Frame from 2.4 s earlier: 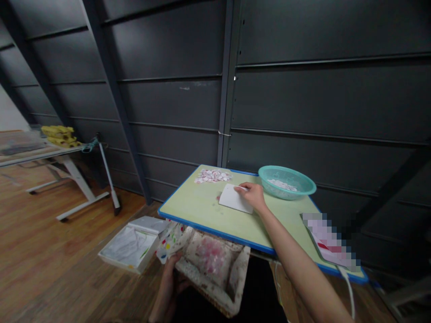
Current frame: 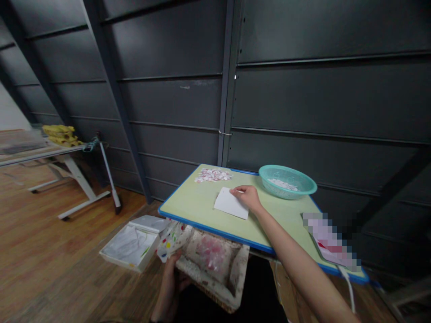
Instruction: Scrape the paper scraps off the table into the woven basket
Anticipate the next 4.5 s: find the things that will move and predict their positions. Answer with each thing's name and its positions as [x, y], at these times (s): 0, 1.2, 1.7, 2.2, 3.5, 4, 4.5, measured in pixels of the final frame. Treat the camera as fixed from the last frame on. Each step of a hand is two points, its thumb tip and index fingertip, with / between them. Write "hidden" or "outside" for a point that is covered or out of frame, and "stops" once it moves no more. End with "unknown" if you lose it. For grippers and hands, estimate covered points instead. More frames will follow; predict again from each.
white scraper card: [231, 203] [238, 195] [230, 191] [241, 192] [226, 207] [234, 193] [236, 197]
right hand: [231, 191]/[232, 193] [242, 183]/[241, 185] [232, 182]/[231, 182] [244, 182]/[244, 184] [225, 197]/[229, 198] [238, 183]/[238, 185] [239, 186]/[238, 189]

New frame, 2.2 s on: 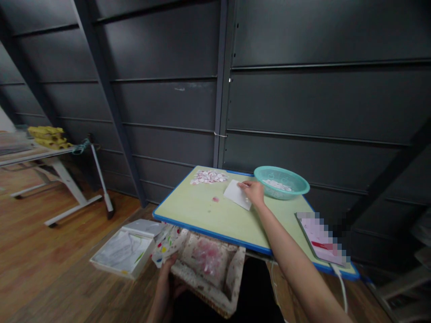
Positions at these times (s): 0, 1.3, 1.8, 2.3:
white scraper card: [237, 194] [222, 209] [229, 194] [232, 199]
right hand: [240, 183]/[240, 185] [221, 199]/[225, 200] [234, 184]/[234, 187] [235, 187]/[234, 190]

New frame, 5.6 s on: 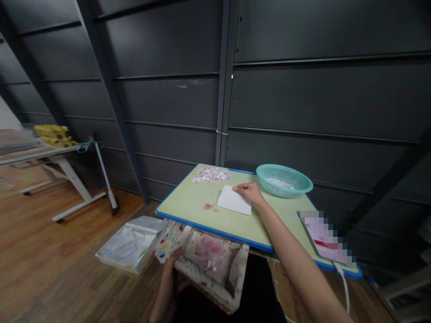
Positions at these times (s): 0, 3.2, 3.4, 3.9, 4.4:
white scraper card: [234, 200] [218, 219] [217, 211] [228, 202] [234, 199]
right hand: [233, 189]/[233, 191] [217, 209]/[220, 210] [218, 200]/[220, 201] [229, 190]/[229, 192] [234, 188]/[234, 190]

